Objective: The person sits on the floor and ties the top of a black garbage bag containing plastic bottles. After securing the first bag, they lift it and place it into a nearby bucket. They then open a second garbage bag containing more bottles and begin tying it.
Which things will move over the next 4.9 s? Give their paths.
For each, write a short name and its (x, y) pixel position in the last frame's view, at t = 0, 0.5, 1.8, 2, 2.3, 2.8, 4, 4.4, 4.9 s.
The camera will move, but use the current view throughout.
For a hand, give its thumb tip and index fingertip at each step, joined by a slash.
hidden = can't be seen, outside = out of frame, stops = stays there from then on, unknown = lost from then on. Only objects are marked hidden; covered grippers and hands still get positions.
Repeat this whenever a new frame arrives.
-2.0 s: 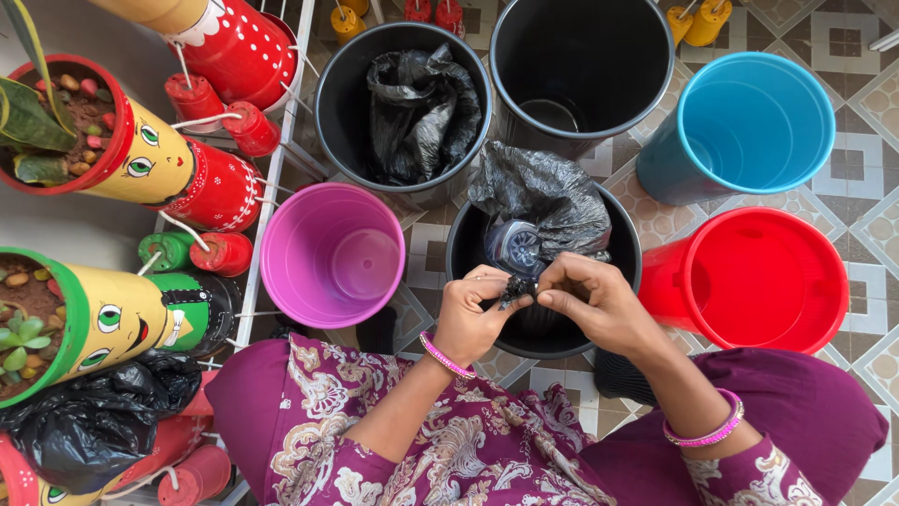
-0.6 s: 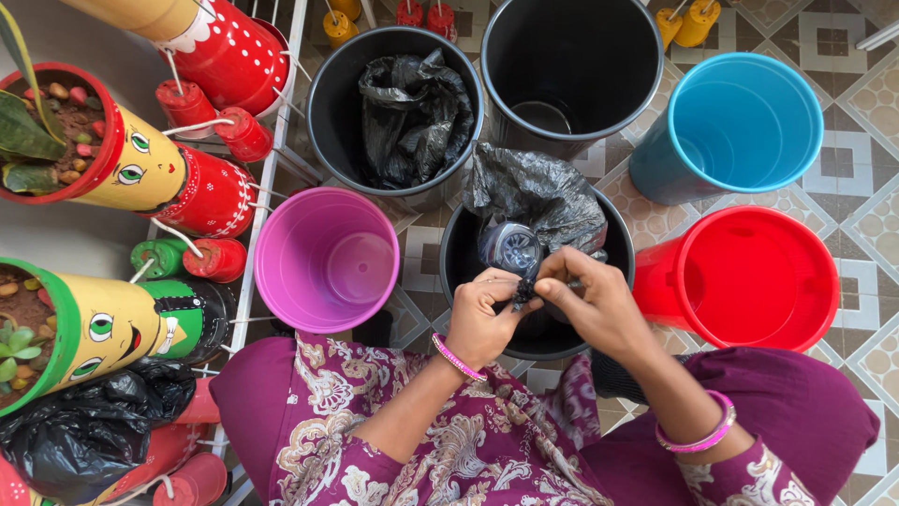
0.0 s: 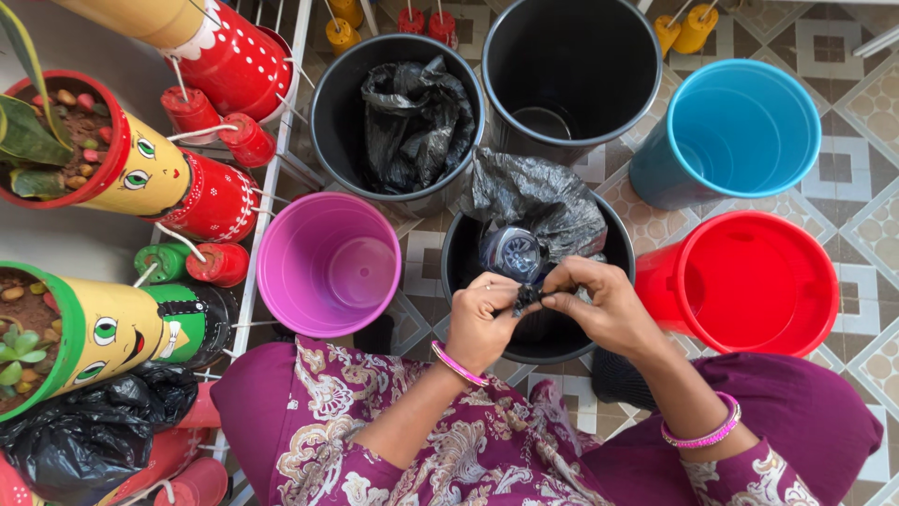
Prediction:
black garbage bag with bottles and cans: (532, 242) (531, 237) (560, 251) (557, 256) (570, 287) (537, 276) (560, 293) (556, 298) (537, 299)
left hand: (529, 306)/(532, 296) (527, 308)/(541, 302) (495, 290)/(497, 276) (493, 293)/(492, 278) (495, 291)/(498, 280) (494, 291)/(496, 284) (459, 261)/(485, 235) (491, 263)/(505, 250) (450, 224)/(453, 217)
right hand: (548, 302)/(549, 293) (552, 281)/(556, 279) (552, 298)/(520, 252) (588, 286)/(564, 264) (676, 329)/(683, 311) (500, 324)/(507, 262) (675, 282)/(718, 283) (490, 314)/(518, 260) (503, 365)/(505, 351)

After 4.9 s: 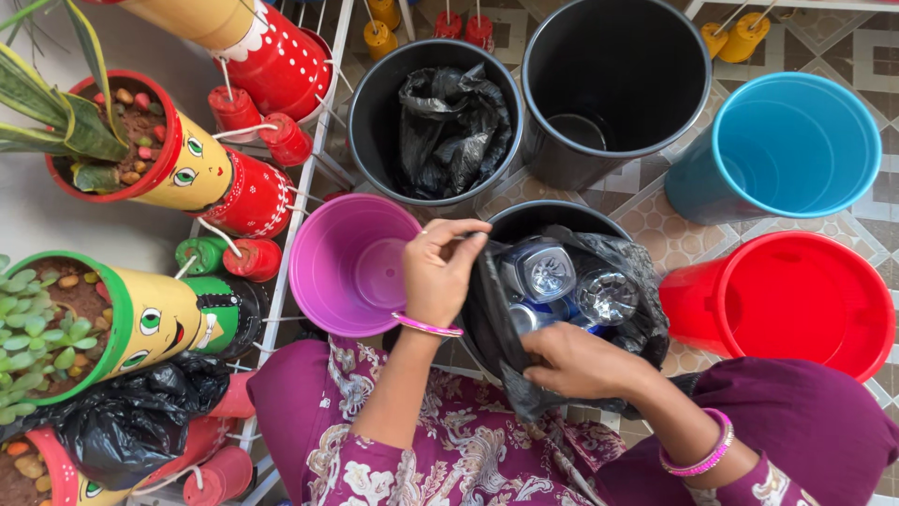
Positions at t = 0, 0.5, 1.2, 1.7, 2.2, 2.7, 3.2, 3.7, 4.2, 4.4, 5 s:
black garbage bag with bottles and cans: (567, 312) (577, 329) (571, 330) (573, 325) (572, 324) (574, 321) (573, 321) (565, 316) (567, 315) stops
left hand: (482, 234)/(485, 227) (542, 268)/(547, 234) (551, 271)/(563, 249) (540, 250)/(539, 242) (548, 257)/(548, 246) (556, 265)/(559, 253) (560, 265)/(561, 255) (557, 264)/(558, 254) (551, 243)/(553, 236) (553, 245)/(554, 238) (546, 258)/(546, 247)
right hand: (530, 377)/(532, 363) (531, 275)/(533, 252) (571, 275)/(556, 276) (508, 301)/(541, 283) (563, 270)/(561, 270) (574, 252)/(579, 252) (581, 247)/(580, 253) (561, 254)/(576, 255) (562, 274)/(563, 255) (531, 300)/(536, 282) (565, 262)/(568, 252)

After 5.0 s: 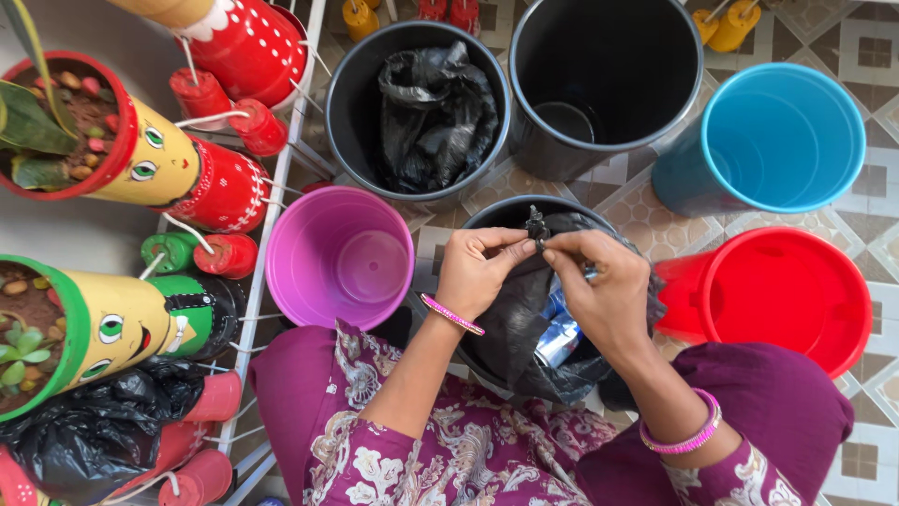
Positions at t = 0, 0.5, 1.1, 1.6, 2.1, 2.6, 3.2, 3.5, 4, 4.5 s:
left hand: (532, 246)/(532, 235) (547, 251)/(548, 238) (542, 252)/(544, 240) (534, 237)/(526, 226) (539, 249)/(536, 240) (538, 251)/(538, 244) (541, 260)/(541, 246) (543, 261)/(543, 249) (542, 249)/(539, 237) (541, 259)/(542, 249)
right hand: (551, 251)/(554, 241) (562, 240)/(563, 244) (555, 244)/(560, 242) (552, 251)/(583, 223) (554, 245)/(557, 243) (549, 237)/(555, 230) (550, 251)/(558, 248) (550, 247)/(559, 247) (534, 272)/(550, 258) (548, 267)/(554, 258)

